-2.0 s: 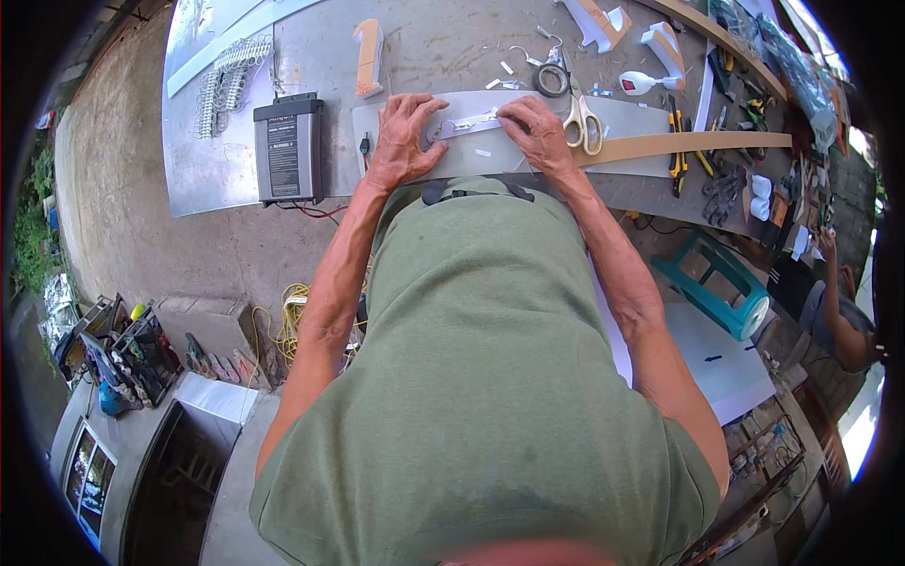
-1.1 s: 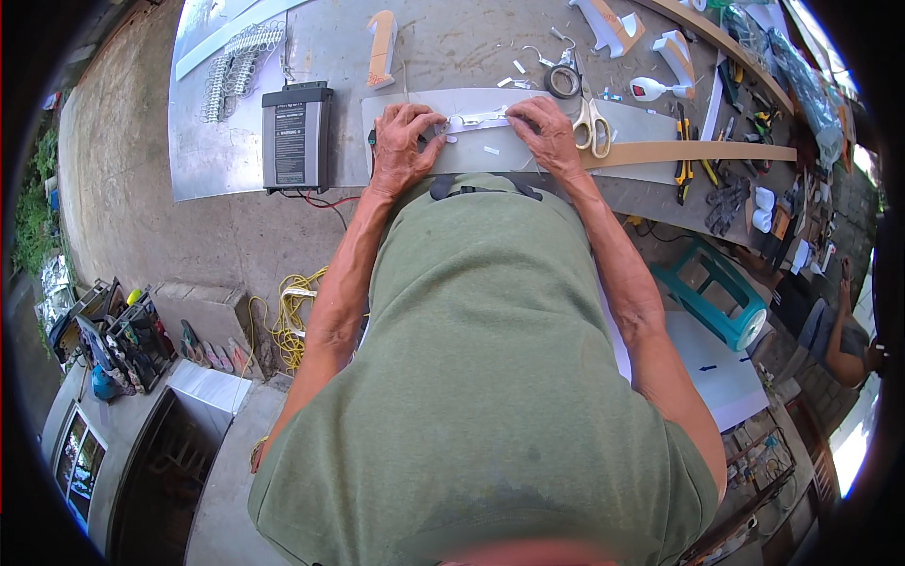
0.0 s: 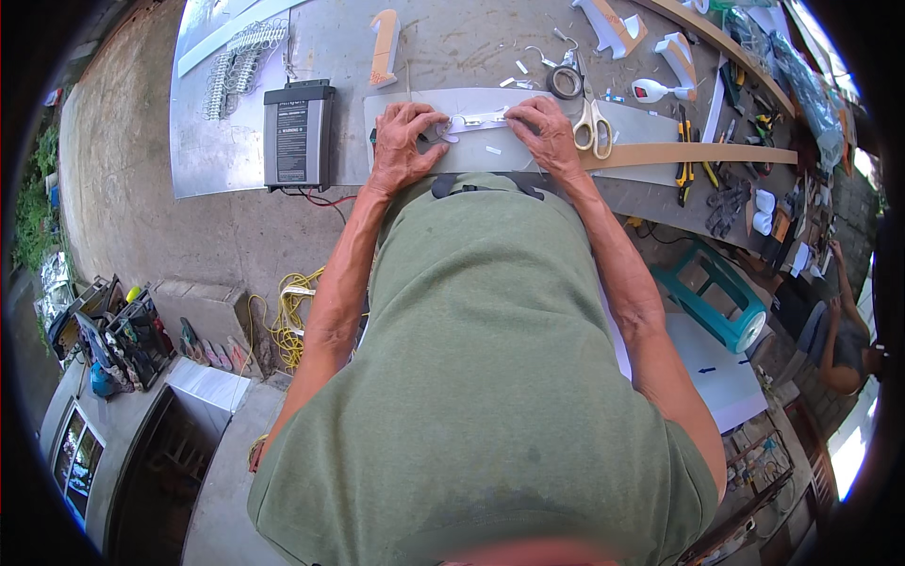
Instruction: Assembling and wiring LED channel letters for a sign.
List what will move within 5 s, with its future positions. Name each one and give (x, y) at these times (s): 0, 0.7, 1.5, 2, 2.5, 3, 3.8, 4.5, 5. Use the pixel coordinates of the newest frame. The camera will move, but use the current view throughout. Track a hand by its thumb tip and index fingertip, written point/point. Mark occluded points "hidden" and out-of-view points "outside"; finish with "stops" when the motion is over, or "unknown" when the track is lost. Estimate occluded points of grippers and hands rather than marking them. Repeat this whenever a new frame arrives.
left hand: (442, 149)/(444, 120) (485, 136)/(492, 108) (446, 134)/(449, 109) outside outside outside (476, 129)/(482, 93) (481, 137)/(483, 123) (480, 135)/(481, 126)
right hand: (512, 123)/(510, 114) (510, 123)/(508, 114) (509, 123)/(507, 114) (512, 124)/(509, 115) (511, 124)/(509, 115) (502, 128)/(500, 120) stops

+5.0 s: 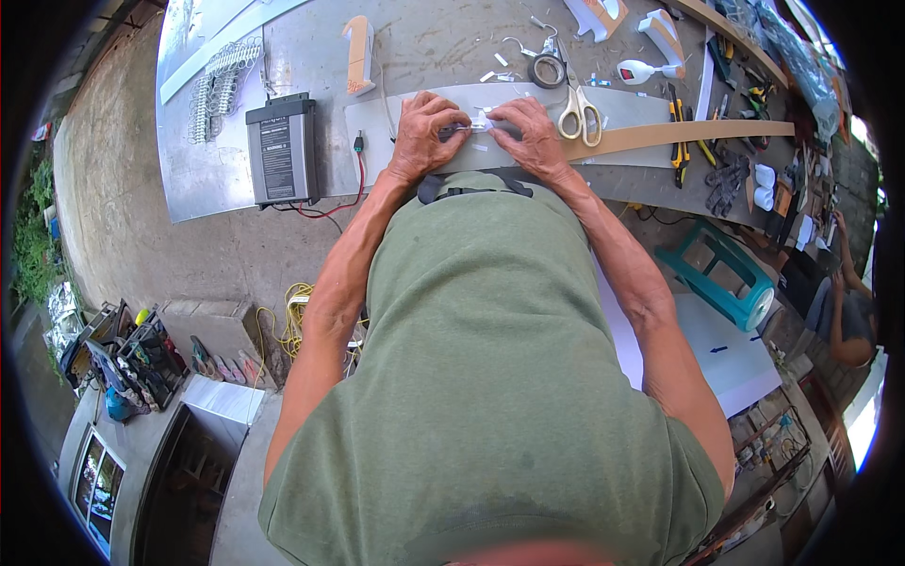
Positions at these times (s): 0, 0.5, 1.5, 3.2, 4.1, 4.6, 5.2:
flat white letter backing plate with LEDs and wire: (477, 126) (479, 125) (478, 124) (446, 129) (473, 86) (457, 111) (464, 106)
right hand: (491, 129)/(492, 114) (491, 130)/(490, 115) (492, 130)/(490, 115) (482, 139)/(473, 117) (491, 116)/(491, 92) (490, 97)/(482, 75) (485, 100)/(484, 91)

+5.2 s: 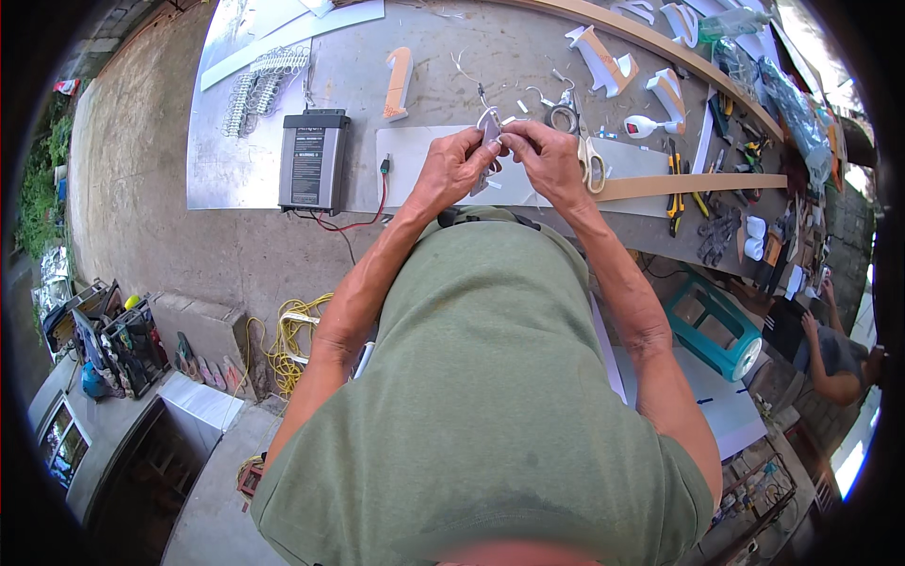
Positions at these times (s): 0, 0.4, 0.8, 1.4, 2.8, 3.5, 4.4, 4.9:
right hand: (507, 140)/(506, 132) (506, 140)/(506, 130) (503, 142)/(503, 139) (512, 141)/(508, 133) (502, 136)/(499, 142) (503, 172)/(502, 152) (509, 170)/(502, 155) (504, 171)/(504, 161)

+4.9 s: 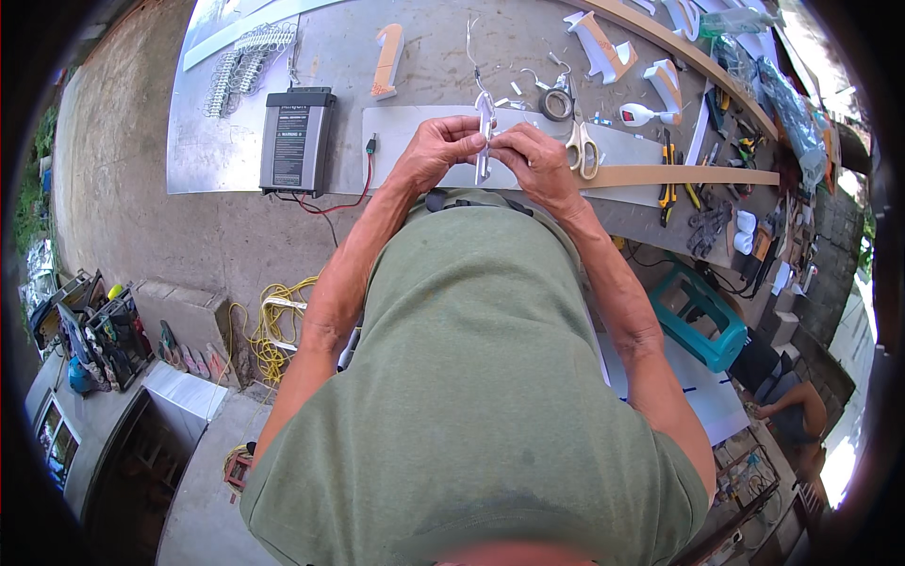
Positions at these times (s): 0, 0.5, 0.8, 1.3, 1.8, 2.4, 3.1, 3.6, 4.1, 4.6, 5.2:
flat white letter backing plate with LEDs and wire: (484, 139) (486, 136) (483, 138) (483, 123) (507, 108) (514, 86) (500, 96) (494, 95) (476, 99) (464, 107) (477, 116)
white channel letter shell with tan face: (387, 61) (387, 61) (387, 61) (387, 61) (387, 51) (459, 114) (452, 116) (458, 117) (458, 117) (448, 116) (457, 122)
left hand: (483, 137)/(491, 126) (488, 142)/(491, 123) (487, 145)/(489, 127) (493, 130)/(483, 128) (401, 64)/(370, 43) (452, 110)/(450, 84) (438, 102)/(444, 85) (449, 101)/(453, 82) (451, 102)/(455, 87) (451, 104)/(450, 85) (471, 117)/(465, 90)
right hand: (495, 154)/(495, 144) (492, 147)/(494, 148) (488, 149)/(491, 151) (488, 142)/(489, 127) (521, 115)/(512, 107) (515, 100)/(517, 85) (511, 109)/(505, 98) (496, 107)/(498, 89) (496, 120)/(490, 91) (479, 137)/(477, 116) (483, 139)/(482, 110)

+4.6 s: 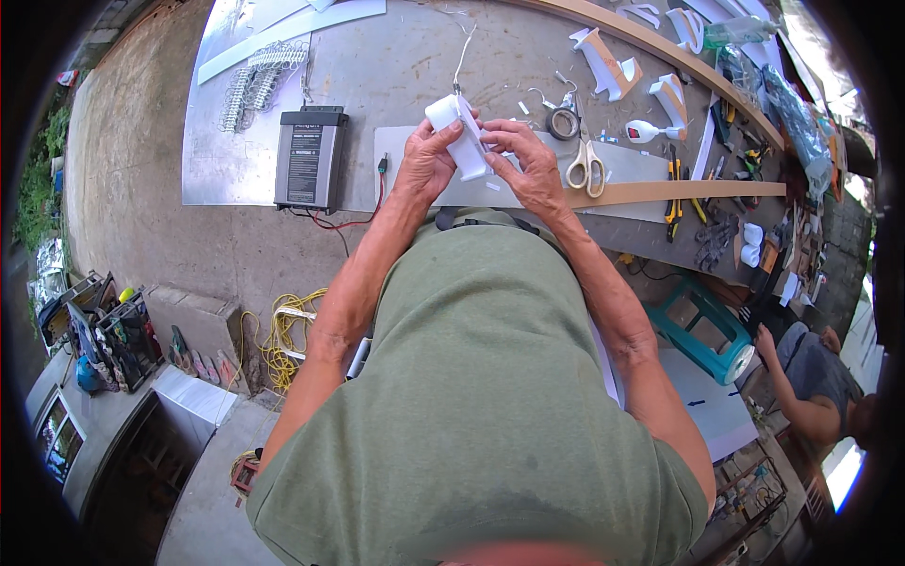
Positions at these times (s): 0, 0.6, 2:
flat white letter backing plate with LEDs and wire: (472, 127) (485, 137) (480, 151)
left hand: (460, 125)/(459, 105) (479, 138)/(474, 111) (473, 143)/(481, 115)
right hand: (487, 158)/(485, 137) (491, 159)/(489, 130) (511, 146)/(507, 126)

